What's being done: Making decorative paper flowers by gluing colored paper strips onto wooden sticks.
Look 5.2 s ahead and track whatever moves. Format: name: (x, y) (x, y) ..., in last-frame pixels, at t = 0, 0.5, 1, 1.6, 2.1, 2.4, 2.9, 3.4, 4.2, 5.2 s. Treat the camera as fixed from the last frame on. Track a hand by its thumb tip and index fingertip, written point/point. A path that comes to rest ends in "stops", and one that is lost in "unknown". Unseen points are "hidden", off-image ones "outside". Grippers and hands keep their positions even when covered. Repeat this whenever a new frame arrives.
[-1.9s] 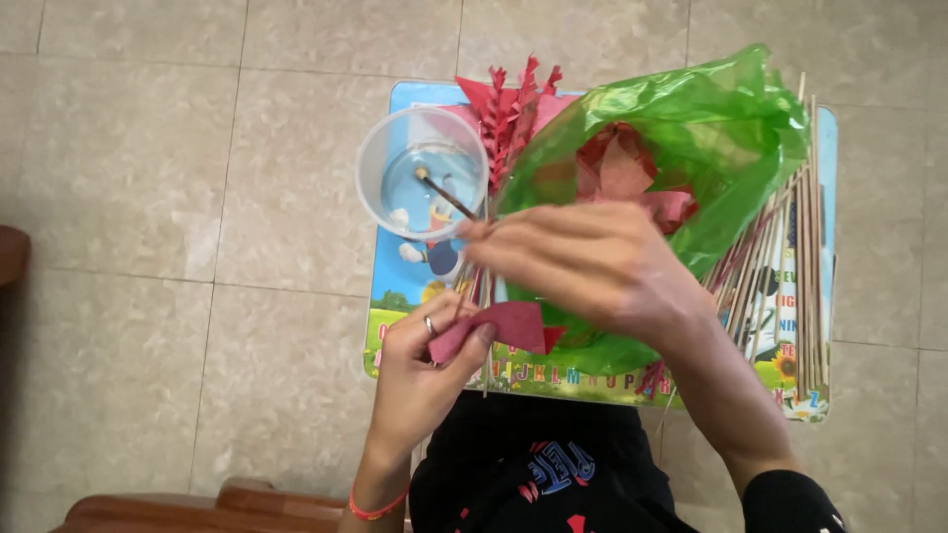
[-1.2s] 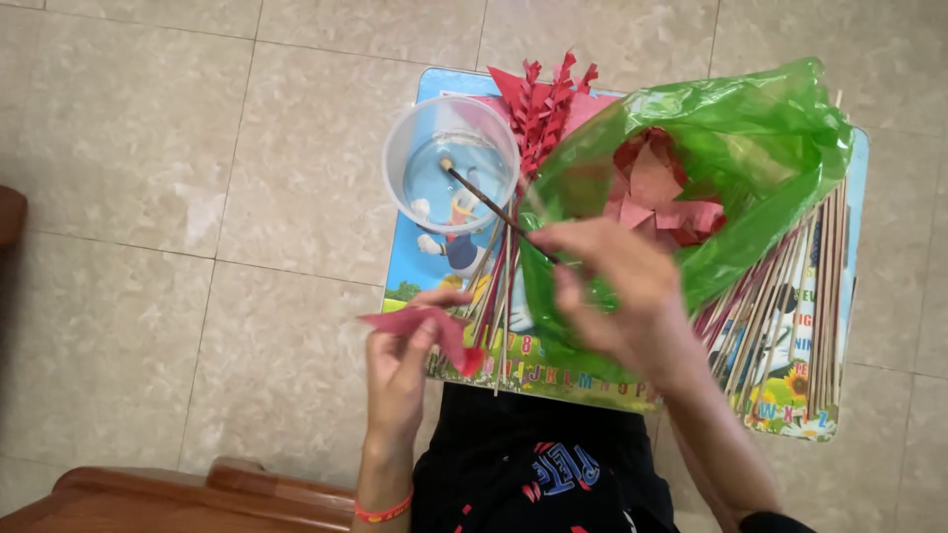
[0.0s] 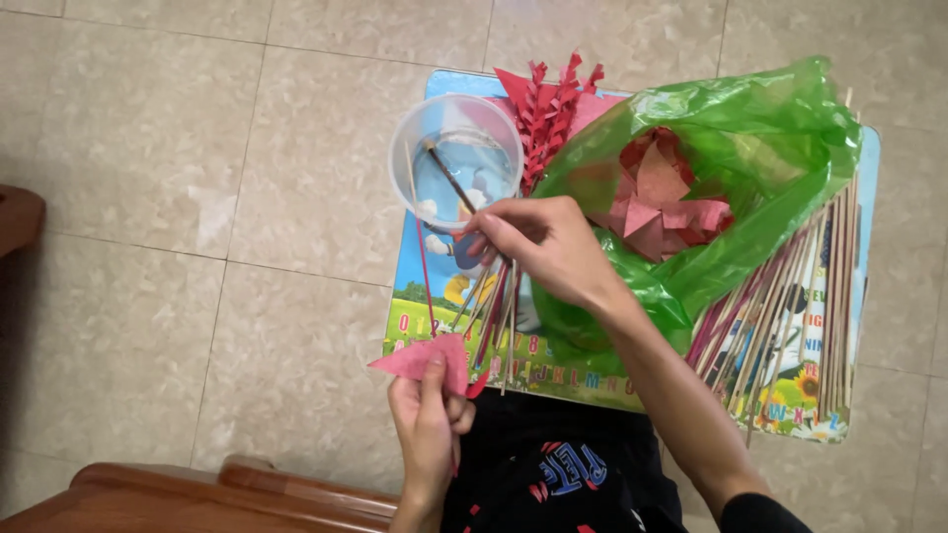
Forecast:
thin dark glue brush: (472, 210) (524, 198) (580, 257) (577, 245) (563, 208) (557, 192) (560, 192) (583, 226) (557, 208) (567, 172)
pink-red paper triangle: (432, 361) (438, 335) (446, 318) (448, 320) (447, 320) (446, 321) (446, 321) (446, 319) (466, 345) (603, 266)
red-tinted wooden stick: (428, 289) (440, 287) (454, 275) (456, 275) (456, 274) (456, 274) (456, 273) (454, 272) hidden (746, 325)
left hand: (435, 357)/(445, 380) (443, 333)/(449, 355) (454, 318)/(450, 344) (456, 321)/(451, 348) (454, 322)/(449, 351) (454, 323)/(447, 350) (453, 322)/(448, 347) (455, 321)/(453, 347) (474, 333)/(491, 347) (593, 264)/(599, 247)
right hand: (482, 229)/(474, 225) (548, 189)/(528, 193) (630, 240)/(584, 250) (630, 225)/(582, 237) (613, 192)/(566, 203) (599, 183)/(559, 188) (609, 178)/(562, 189) (645, 198)/(591, 218) (583, 253)/(586, 244) (764, 313)/(746, 306)

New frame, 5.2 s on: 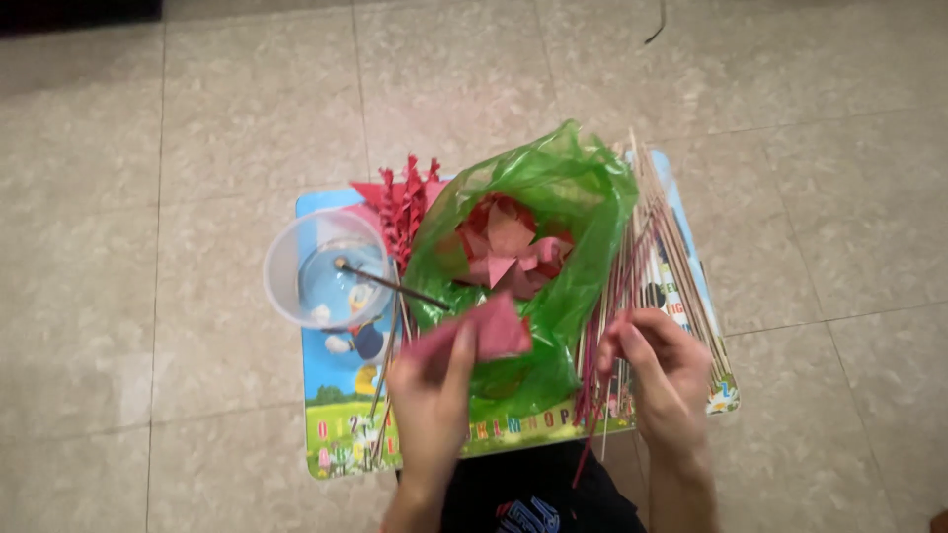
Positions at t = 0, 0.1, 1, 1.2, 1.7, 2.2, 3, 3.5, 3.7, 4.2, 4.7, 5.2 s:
pink-red paper triangle: (477, 333) (480, 283) (481, 243) (466, 245) (455, 257) (455, 249) (470, 244) (459, 250) (506, 230) (493, 236) (516, 240) (503, 241)
red-tinted wooden stick: (613, 348) (642, 313) (548, 366) (542, 366) (539, 372) (540, 367) (548, 363) (538, 365) (529, 366) (526, 366) (490, 361) (468, 350)
left hand: (465, 334)/(471, 317) (473, 282)/(478, 268) (465, 243)/(476, 258) (441, 252)/(457, 273) (435, 251)/(466, 257) (433, 248)/(480, 252) (455, 282)/(486, 259) (468, 263)/(487, 248) (471, 258)/(487, 238) (455, 249)/(467, 236) (471, 252)/(468, 238) (464, 255)/(459, 241)
right hand: (621, 333)/(608, 331) (627, 362)/(615, 362) (554, 413)/(547, 406) (552, 415)/(543, 409) (556, 419)/(546, 413) (558, 413)/(546, 405) (563, 407)/(548, 404) (557, 413)/(543, 412) (553, 417)/(538, 418) (559, 416)/(544, 427) (507, 350)/(497, 316) (480, 301)/(484, 275)

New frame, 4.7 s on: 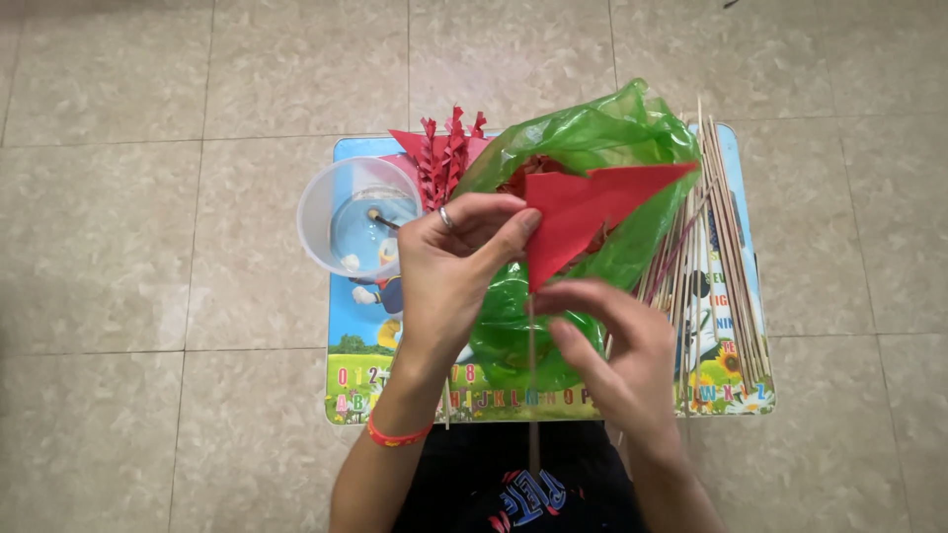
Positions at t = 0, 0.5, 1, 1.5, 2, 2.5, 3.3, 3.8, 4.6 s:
pink-red paper triangle: (575, 210) (560, 210) (558, 204) (552, 200) (552, 199) (564, 195) (554, 212) (541, 217) (519, 195)
red-tinted wooden stick: (532, 333) (508, 319) (506, 321) (522, 324) (529, 325) (537, 322) (535, 335) (538, 342) (508, 306)
left hand: (525, 218)/(523, 203) (517, 220)/(513, 205) (513, 215)/(513, 194) (509, 214)/(512, 202) (517, 219)/(514, 206) (531, 242)/(529, 235) (513, 219)/(520, 213) (499, 211)/(509, 204) (472, 188)/(480, 176)
right hand: (550, 324)/(543, 288) (525, 271)/(532, 244) (524, 277)/(523, 276) (529, 273)/(530, 272) (527, 272)/(525, 253) (539, 265)/(533, 265) (534, 281)/(528, 281) (530, 290)/(527, 291) (510, 322)/(505, 314)

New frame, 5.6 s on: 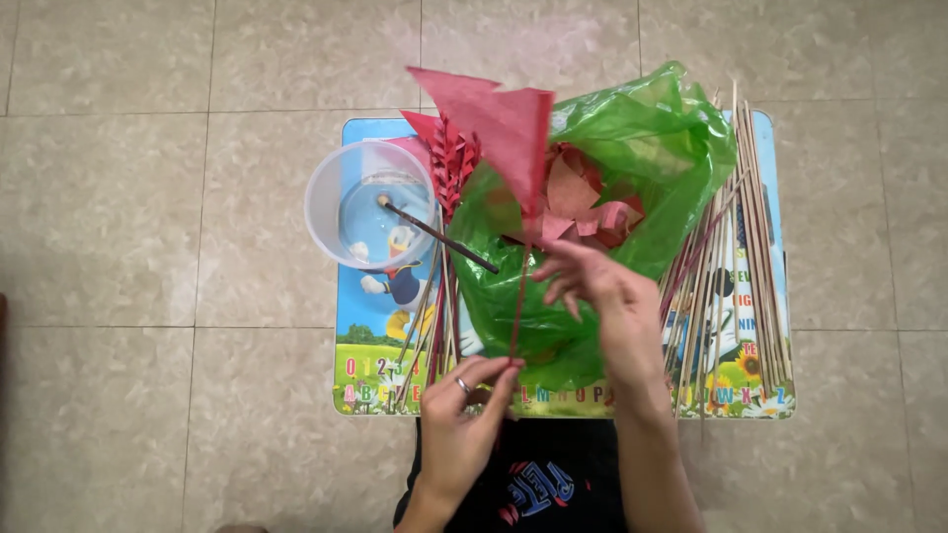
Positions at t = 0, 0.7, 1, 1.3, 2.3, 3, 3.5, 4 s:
pink-red paper triangle: (504, 130) (444, 130) (407, 139) stops
red-tinted wooden stick: (524, 269) (451, 276) hidden hidden hidden hidden hidden hidden
pink-red paper triangle: hidden hidden hidden hidden (717, 313) (743, 315) (732, 315) (694, 346)
left hand: (514, 373)/(516, 360) (461, 312)/(468, 304) (436, 297)/(436, 288) (436, 324)/(439, 307) (729, 332)/(730, 316) (691, 289)/(681, 291) (690, 267)/(675, 278) (696, 350)/(701, 335)
right hand: (586, 264)/(548, 247) (663, 262)/(657, 241) (567, 228)/(587, 164) (580, 224)/(596, 168) (845, 371)/(845, 312) (834, 353)/(827, 297) (844, 361)/(819, 300) (868, 364)/(837, 283)

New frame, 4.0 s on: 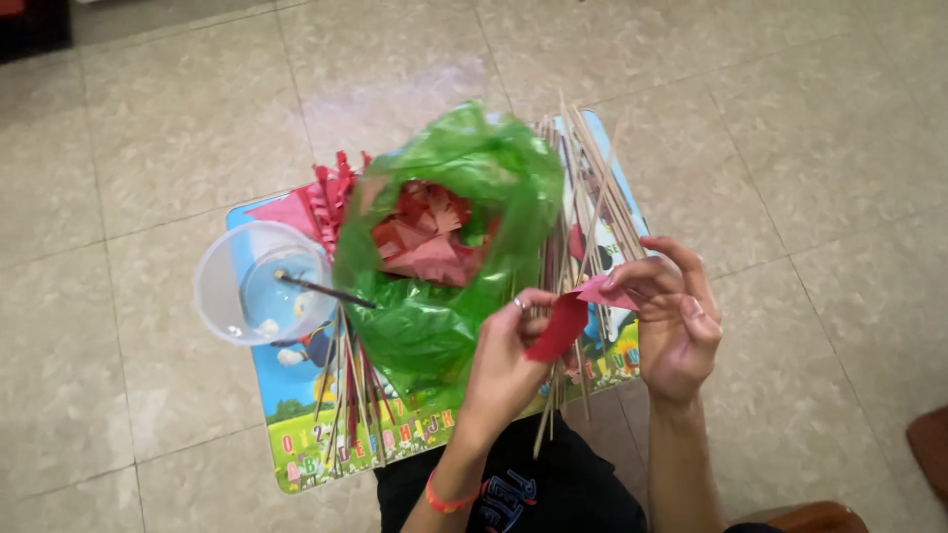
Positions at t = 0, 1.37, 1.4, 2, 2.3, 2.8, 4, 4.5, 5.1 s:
pink-red paper triangle: (560, 326) (495, 360) (494, 357) (495, 352) (489, 348) (468, 318) (397, 369) (381, 391) (437, 439)
red paper triangle: hidden hidden hidden (530, 281) (503, 313) (488, 268) (452, 252) (468, 228) (464, 237)
red-tinted wooden stick: (551, 296) (452, 319) (449, 318) (424, 301) (420, 284) (296, 275) (260, 327) (273, 350) (379, 339)
left hand: (565, 328)/(567, 314) (478, 360)/(480, 343) (476, 360)/(476, 352) (479, 355)/(462, 347) (480, 351)/(474, 342) (447, 357)/(422, 346) (376, 398)/(357, 395) (362, 411)/(349, 405) (409, 436)/(403, 436)
right hand: (684, 299)/(652, 238) (596, 248)/(519, 236) (596, 248)/(519, 235) (503, 246)/(539, 195) (514, 240)/(560, 181) (498, 333)/(521, 299) (498, 253)/(503, 242) (489, 248)/(507, 209) (437, 324)/(397, 288)

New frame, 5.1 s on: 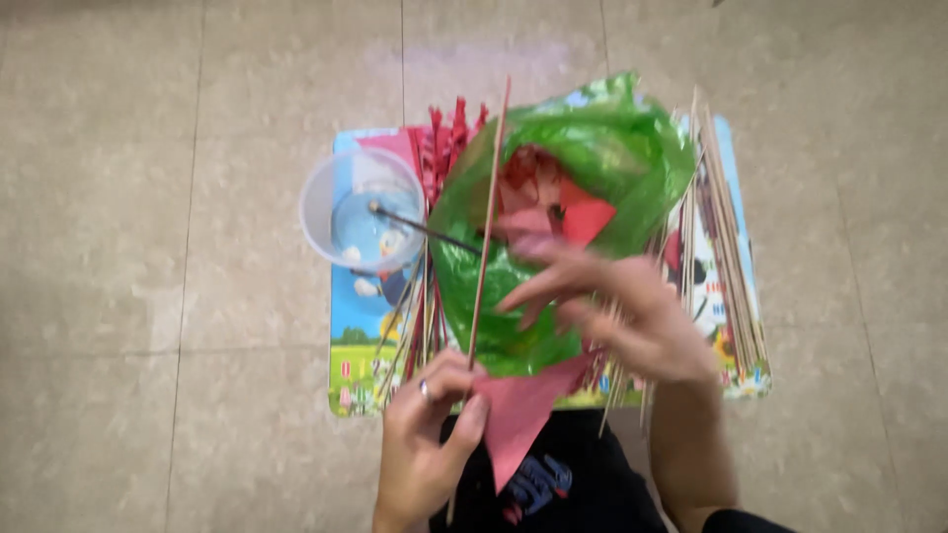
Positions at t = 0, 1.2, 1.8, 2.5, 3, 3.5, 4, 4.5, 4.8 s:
thin dark glue brush: (430, 231) (476, 235) (458, 247) (444, 219) (462, 204) (453, 203) (465, 221) (476, 243) (470, 239)
pink-red paper triangle: (518, 410) (411, 323) (415, 320) (414, 327) (422, 331) (421, 340) stops
red-tinted wooden stick: (478, 296) (375, 305) stops
left hand: (489, 400)/(484, 398) (381, 344)/(392, 344) (385, 338)/(396, 339) (382, 343)/(394, 344) (395, 344)/(402, 344) (408, 347)/(403, 347) stops
right hand: (573, 294)/(540, 247) (507, 218)/(487, 250) (483, 233)/(464, 262) (468, 208)/(448, 231) (505, 191)/(471, 213) (506, 189)/(465, 209) (519, 202)/(479, 233) (531, 215)/(491, 252) (529, 210)/(486, 246)

